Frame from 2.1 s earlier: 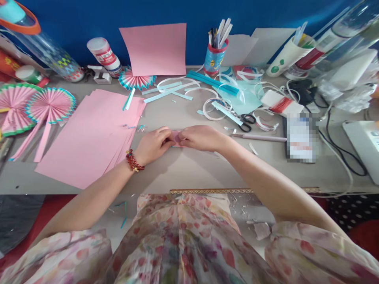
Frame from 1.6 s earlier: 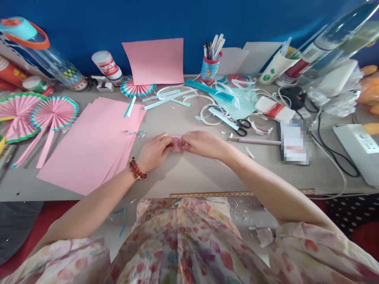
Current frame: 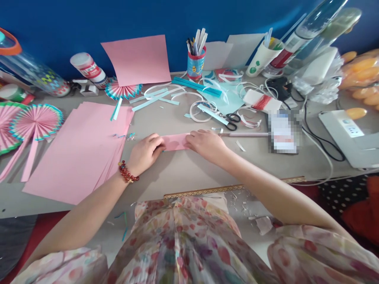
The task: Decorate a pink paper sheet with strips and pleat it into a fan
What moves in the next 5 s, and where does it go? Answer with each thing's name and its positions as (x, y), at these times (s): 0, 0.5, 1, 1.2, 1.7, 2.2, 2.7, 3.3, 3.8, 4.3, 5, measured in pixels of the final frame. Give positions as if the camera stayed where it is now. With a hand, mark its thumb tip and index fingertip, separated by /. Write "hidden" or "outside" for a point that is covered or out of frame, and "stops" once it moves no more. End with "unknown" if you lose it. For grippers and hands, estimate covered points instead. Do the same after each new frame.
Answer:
pleated pink paper with blue trim: (175, 142) (177, 141) (183, 140) (182, 140) (182, 141) (181, 140) (181, 142) (177, 138) (180, 137) (176, 146) (167, 147)
left hand: (164, 146)/(164, 148) (182, 164)/(184, 149) (179, 162)/(185, 147) (179, 163)/(184, 147) (180, 163)/(184, 147) (179, 164)/(182, 147) (169, 179)/(170, 148) (164, 162)/(162, 141) (165, 144)/(169, 142) (163, 154)/(164, 157) (162, 147)/(162, 149)
right hand: (187, 143)/(190, 143) (190, 143)/(194, 143) (200, 141)/(202, 144) (201, 142)/(202, 143) (200, 144)/(205, 138) (197, 168)/(194, 143) (196, 164)/(192, 144) (179, 144)/(179, 141) (187, 149)/(188, 126) (186, 154)/(186, 155) (169, 150)/(175, 147)

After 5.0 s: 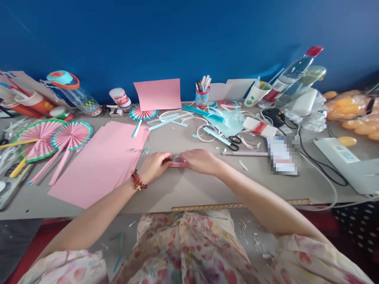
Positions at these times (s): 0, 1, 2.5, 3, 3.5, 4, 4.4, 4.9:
right hand: (179, 164)/(184, 163) (177, 159)/(182, 160) (177, 160)/(183, 162) (174, 162)/(182, 162) (186, 157)/(191, 159) (188, 156)/(190, 160) (186, 157)/(190, 159) (187, 160)/(190, 159)

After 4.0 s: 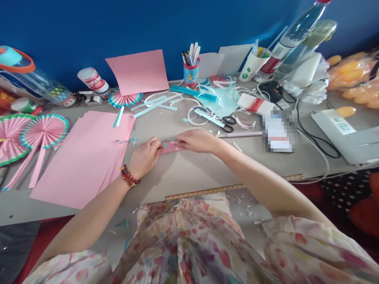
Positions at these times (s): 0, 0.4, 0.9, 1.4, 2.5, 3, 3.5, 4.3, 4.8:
pleated pink paper with blue trim: (171, 147) (170, 146) (171, 146) (175, 146) (182, 145) (182, 144) (183, 145) (178, 146) (169, 142)
left hand: (161, 148)/(161, 150) (161, 148)/(161, 151) (162, 148)/(161, 151) (169, 155)/(173, 151) (176, 159)/(182, 148) (176, 160)/(182, 149) (175, 160)/(183, 148) (165, 168)/(168, 152) (151, 160)/(151, 146)
right hand: (178, 143)/(182, 146) (177, 144)/(181, 145) (178, 147)/(181, 146) (181, 146)/(181, 146) (193, 142)/(197, 143) (193, 144)/(195, 142) (193, 144)/(198, 140) (198, 142)/(200, 142) (177, 146)/(176, 147)

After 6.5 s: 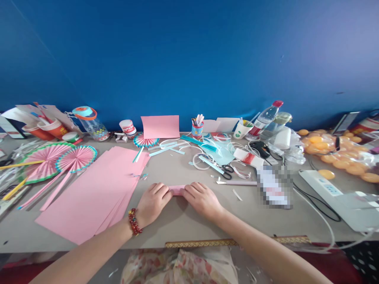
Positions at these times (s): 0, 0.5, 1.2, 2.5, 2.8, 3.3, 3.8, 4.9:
left hand: (169, 195)/(171, 196) (169, 192)/(170, 194) (170, 186)/(168, 188) (171, 187)/(169, 188) (170, 186)/(169, 187) (170, 186)/(168, 187) (173, 189)/(169, 189) (170, 186)/(169, 186)
right hand: (186, 196)/(185, 194) (184, 194)/(185, 195) (176, 188)/(182, 186) (175, 188)/(179, 189) stops

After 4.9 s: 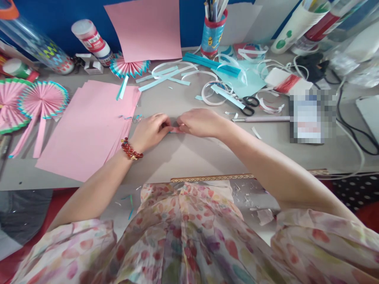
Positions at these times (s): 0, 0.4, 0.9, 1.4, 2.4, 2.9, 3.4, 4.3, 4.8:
pleated pink paper with blue trim: (174, 129) (174, 128) (174, 128) (174, 129) (176, 129) (182, 128) (182, 129) (182, 129) (192, 129)
left hand: (171, 128)/(169, 128) (172, 128)/(169, 129) (172, 128)/(169, 128) (173, 128)/(169, 129) (171, 128)/(169, 129) (171, 128)/(169, 128) (171, 128)/(169, 128) (171, 128)/(169, 128) (182, 137)/(191, 131)
right hand: (176, 129)/(183, 130) (176, 129)/(184, 130) (177, 129)/(183, 130) (177, 129)/(183, 130) (178, 129)/(188, 130) (193, 124)/(197, 126) (192, 125)/(197, 125) (192, 126)/(194, 125) (200, 124)/(204, 126)

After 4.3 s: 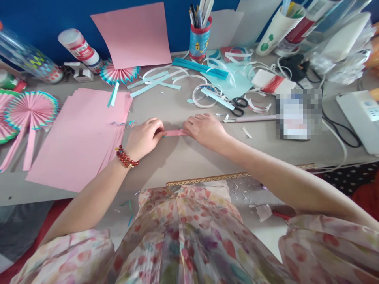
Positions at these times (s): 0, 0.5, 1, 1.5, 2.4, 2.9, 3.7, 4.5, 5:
pleated pink paper with blue trim: (175, 133) (184, 133) (189, 131) (188, 132) (186, 131) (178, 139) (188, 139) (186, 145) (181, 147)
left hand: (164, 132)/(163, 132) (175, 141)/(184, 134) (176, 142)/(186, 134) (177, 141)/(186, 134) (169, 149)/(175, 137) (161, 142)/(164, 126) (166, 150)/(179, 141) (177, 149)/(177, 148) (167, 146)/(167, 147)
right hand: (184, 129)/(187, 128) (192, 127)/(196, 128) (201, 126)/(205, 128) (200, 128)/(204, 128) (203, 128)/(206, 127) (199, 134)/(198, 133) (210, 140)/(198, 139) (201, 149)/(198, 138) (199, 146)/(194, 149)

